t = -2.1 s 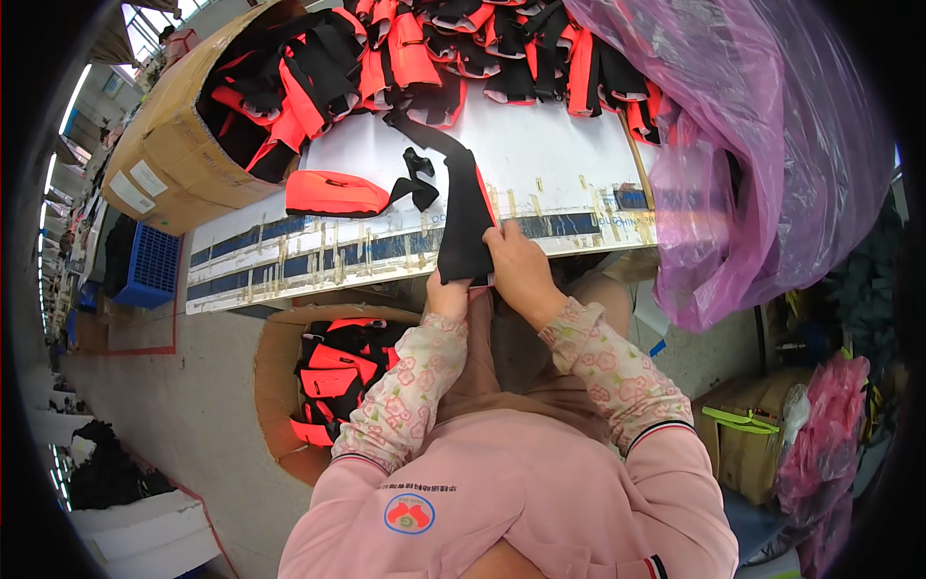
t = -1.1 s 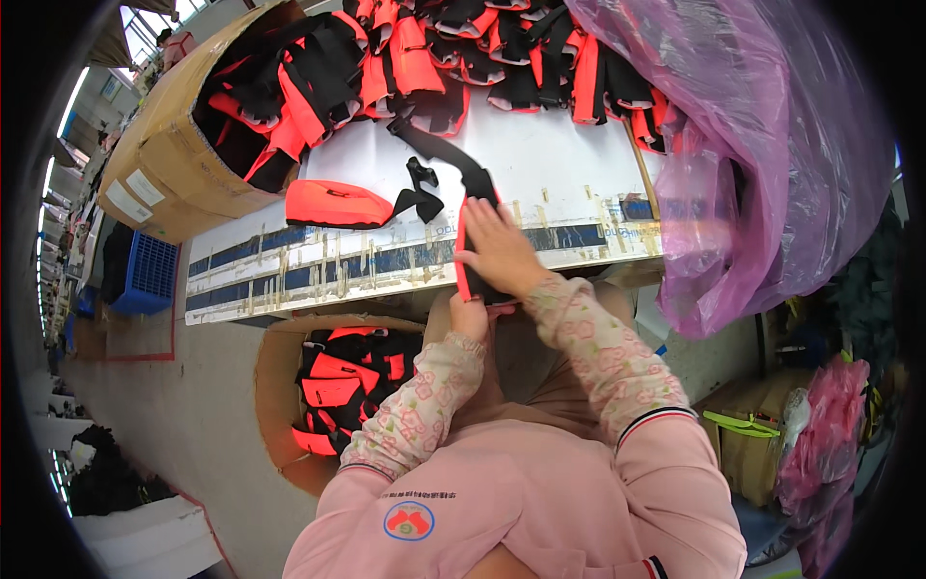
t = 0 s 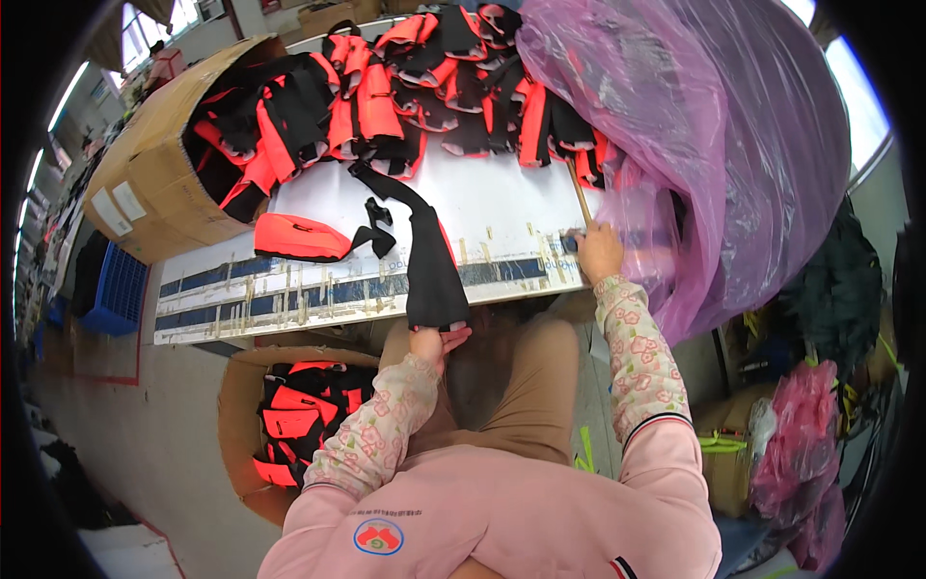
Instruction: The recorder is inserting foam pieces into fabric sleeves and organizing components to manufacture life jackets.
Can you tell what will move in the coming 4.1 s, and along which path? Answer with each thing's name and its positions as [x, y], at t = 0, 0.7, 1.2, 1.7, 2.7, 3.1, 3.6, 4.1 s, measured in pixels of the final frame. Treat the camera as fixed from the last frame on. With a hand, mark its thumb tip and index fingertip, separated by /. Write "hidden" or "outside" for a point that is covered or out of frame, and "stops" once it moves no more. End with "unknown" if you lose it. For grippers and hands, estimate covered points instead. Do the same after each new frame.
black and neon red fabric sleeve with strap: [434, 269] [444, 272] [455, 278] [440, 280] [446, 280] [449, 280] [461, 276] [395, 239]
long wooden stick: [580, 197] [532, 324] [518, 382] [471, 346] [487, 356] [486, 359] [494, 361] [508, 337]
left hand: [438, 308]/[453, 311] [446, 311]/[460, 311] [459, 325]/[463, 322] [471, 336]/[472, 328] [466, 340]/[473, 331] [461, 327]/[472, 326] [466, 327]/[473, 322] [412, 283]/[419, 278]
right hand: [587, 238]/[594, 237] [575, 408]/[568, 411] [554, 424]/[557, 438] [491, 359]/[493, 380] [506, 390]/[506, 410] [499, 393]/[491, 409] [498, 394]/[489, 407] [570, 388]/[574, 398]

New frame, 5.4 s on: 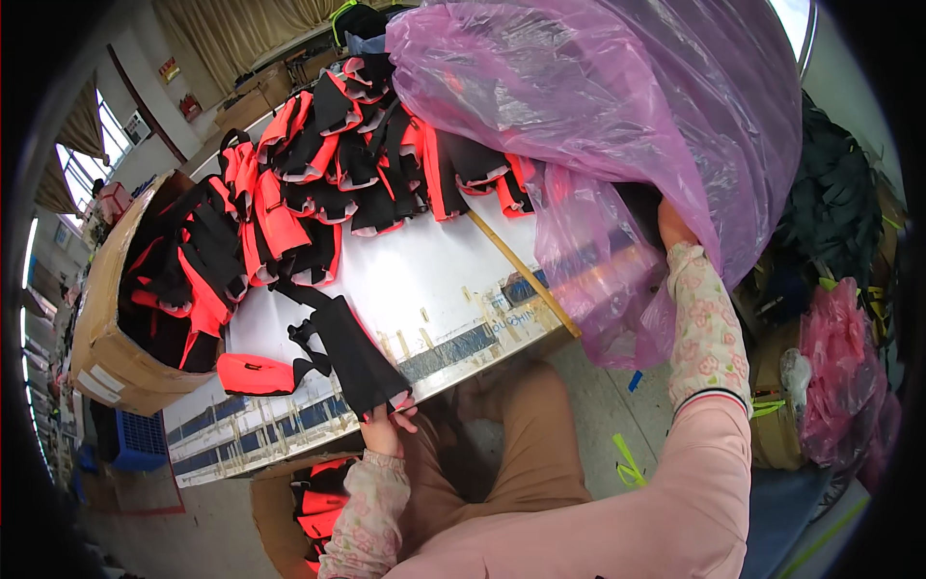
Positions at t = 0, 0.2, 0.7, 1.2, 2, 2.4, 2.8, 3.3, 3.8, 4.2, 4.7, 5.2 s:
black and neon red fabric sleeve with strap: [359, 356] [360, 357] [364, 349] [373, 359] [386, 358] [380, 359] [405, 356] [383, 359] [386, 350] [367, 368] [373, 365] [368, 358]
gray foam piece: hidden [634, 216] [516, 307] [430, 431] [408, 440] hidden hidden hidden hidden hidden hidden hidden
left hand: [381, 396]/[385, 389] [380, 396]/[384, 388] [386, 388]/[399, 387] [403, 399]/[412, 390] [401, 399]/[411, 385] [428, 404]/[433, 395] [432, 409]/[429, 395] [414, 400]/[422, 394] [413, 406]/[415, 397] [409, 407]/[412, 400] [407, 411]/[416, 405] [405, 416]/[411, 409]
right hand: [672, 193]/[673, 187] [646, 232]/[652, 224] [553, 359]/[554, 346] [436, 413]/[422, 402] [423, 431]/[404, 416] [424, 410]/[424, 407] [420, 431]/[422, 429] [416, 409]/[419, 411] [403, 419]/[410, 416] [404, 428]/[387, 415] [414, 409]/[405, 406] [386, 424]/[378, 393]

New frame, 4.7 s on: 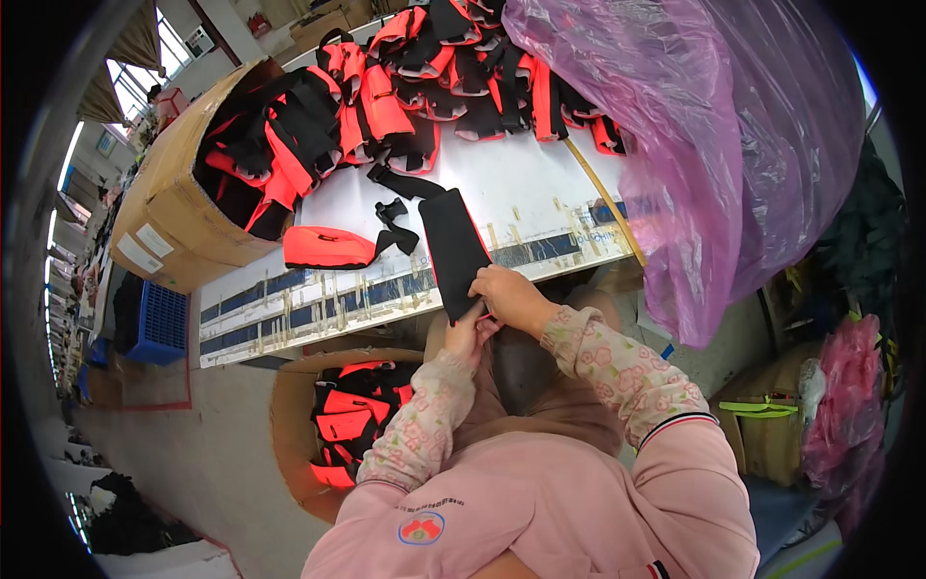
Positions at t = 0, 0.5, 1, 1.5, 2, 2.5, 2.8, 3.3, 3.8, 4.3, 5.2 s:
black and neon red fabric sleeve with strap: [456, 252] [453, 244] [463, 272] [469, 257] [528, 280] [536, 283] [490, 272] [461, 253] [450, 225] [468, 261] [503, 283]
long wooden stick: [606, 200] [606, 200] [606, 200] [606, 200] [606, 200] [606, 200] [598, 195] [597, 215] [579, 330] [561, 346] [565, 364]
left hand: [478, 304]/[486, 301] [473, 310]/[480, 305] [490, 316]/[494, 320] [491, 307]/[496, 316] [448, 260]/[497, 253] [499, 260]/[514, 244] [464, 245]/[469, 228] [428, 219]/[432, 208] [394, 193]/[405, 181] [442, 215]/[451, 206] [483, 247]/[483, 233]
right hand: [487, 301]/[480, 297] [459, 310]/[458, 278] [425, 247]/[436, 207] [507, 332]/[497, 302] [565, 323]/[573, 289] [571, 340]/[576, 306] [613, 270]/[616, 266] [641, 278]/[639, 281] [634, 387]/[620, 385] [613, 375]/[603, 378] [571, 374]/[560, 375]

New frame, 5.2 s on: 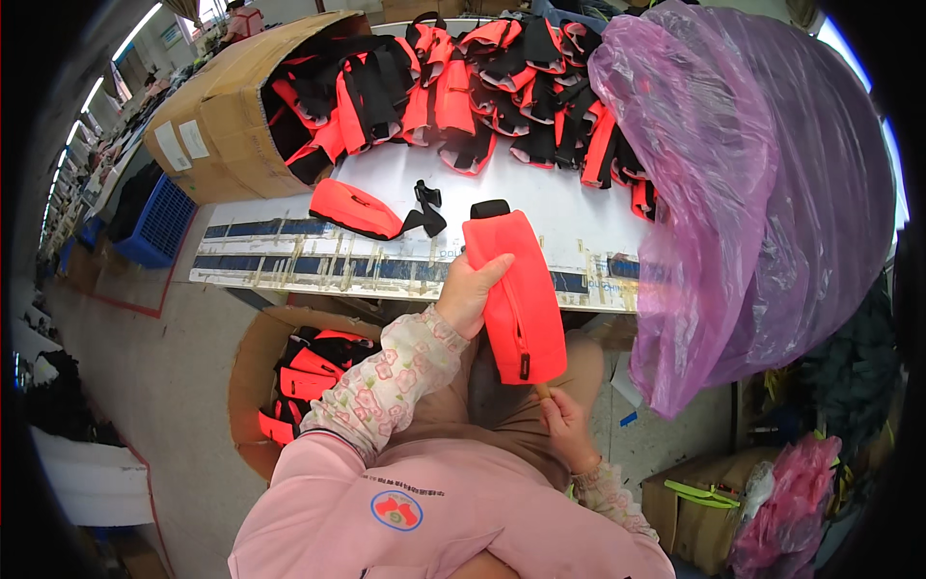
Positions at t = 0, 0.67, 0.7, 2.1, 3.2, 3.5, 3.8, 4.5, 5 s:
black and neon red fabric sleeve with strap: [517, 297] [491, 277] [489, 274] hidden hidden hidden hidden hidden hidden
black and neon red fabric sleeve with strap: [356, 210] [356, 210] [356, 210] [319, 217] [444, 227] [449, 242] [440, 253] stops
long wooden stick: [543, 392] [540, 369] [536, 368] [571, 234] stops
left hand: [510, 259]/[514, 247] [455, 237]/[457, 221] [454, 238]/[456, 222] [259, 404]/[256, 374] [449, 242]/[457, 244] [447, 299]/[439, 267] [440, 305]/[439, 294] [442, 302]/[451, 304] [441, 303]/[457, 301]
right hand: [546, 402]/[536, 400] [545, 385]/[535, 385] [541, 385]/[531, 385] [401, 235]/[395, 204] [476, 274]/[465, 234] [484, 304]/[473, 280] [468, 302]/[465, 288] stops

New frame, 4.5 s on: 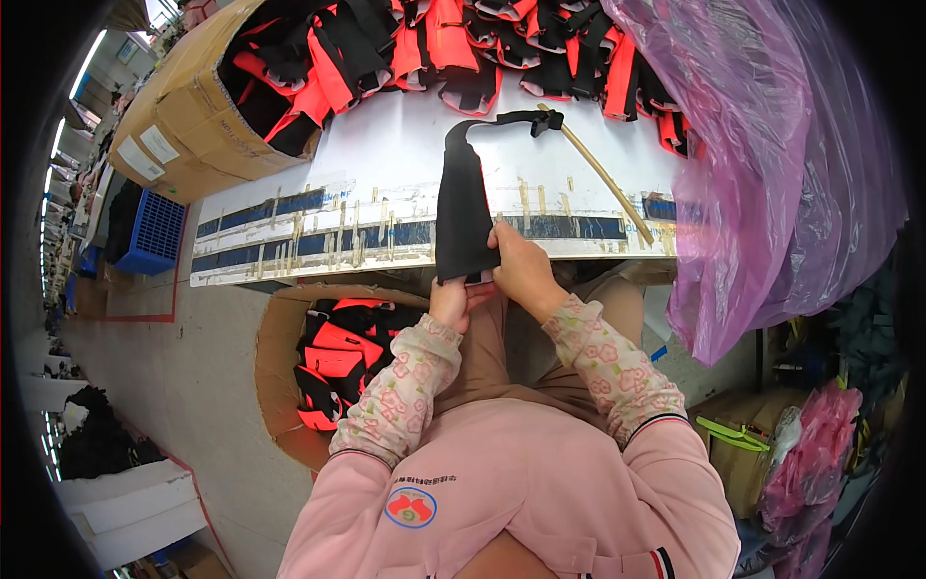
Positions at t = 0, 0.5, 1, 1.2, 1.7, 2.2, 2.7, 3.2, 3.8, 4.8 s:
black and neon red fabric sleeve with strap: [464, 217] [461, 218] [477, 216] [473, 220] [476, 218] [471, 220] [477, 227] [478, 231] [510, 231] [491, 197]
long wooden stick: [600, 172] [600, 172] [600, 172] [600, 172] [599, 164] [569, 337] [551, 309] [520, 300] [536, 305] [633, 176]
left hand: [469, 260]/[477, 260] [467, 261]/[484, 256] [475, 265]/[487, 258] [473, 263]/[483, 258] [484, 260]/[492, 258] [495, 261]/[507, 260] [510, 280]/[518, 272] [518, 281]/[523, 281] [518, 278]/[526, 283] [479, 243]/[492, 247]
right hand: [502, 264]/[500, 245] [501, 263]/[497, 245] [440, 234]/[454, 184] [462, 221]/[466, 183] [639, 217]/[638, 212] [628, 404]/[619, 409] [569, 339]/[572, 362] [525, 307]/[523, 331] [541, 318]/[531, 338] [683, 229]/[692, 210]

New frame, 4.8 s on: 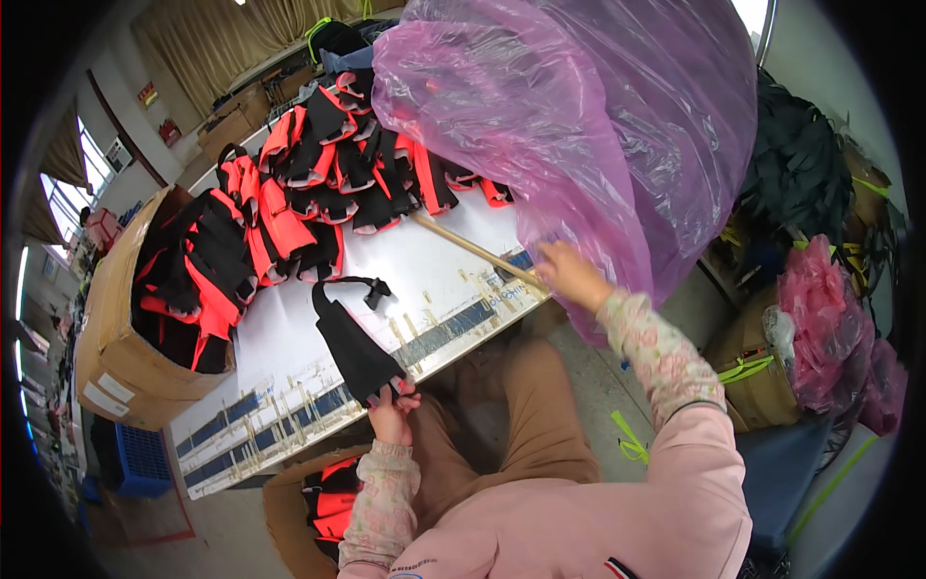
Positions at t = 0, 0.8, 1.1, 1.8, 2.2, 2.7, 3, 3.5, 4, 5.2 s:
black and neon red fabric sleeve with strap: [360, 352] [357, 355] [360, 355] [365, 354] [366, 342] [364, 339] [365, 338] [363, 339] [368, 341] [387, 336]
gray foam piece: hidden hidden hidden hidden [516, 288] [416, 417] [402, 437] [417, 422] [414, 413] [404, 413]
left hand: [384, 384]/[397, 380] [382, 392]/[390, 388] [384, 392]/[395, 390] [388, 389]/[400, 387] [389, 377]/[404, 372] [385, 370]/[401, 365] [390, 374]/[410, 367] [385, 375]/[403, 366] [391, 376]/[405, 366] [412, 387]/[421, 376]
right hand: [542, 269]/[543, 245] [610, 174]/[617, 148] [613, 173]/[612, 155] [600, 193]/[601, 172] [573, 311]/[561, 291] [477, 443]/[453, 441] [454, 454]/[430, 455] [479, 443]/[454, 443] [468, 433]/[438, 424] [430, 410]/[403, 395]

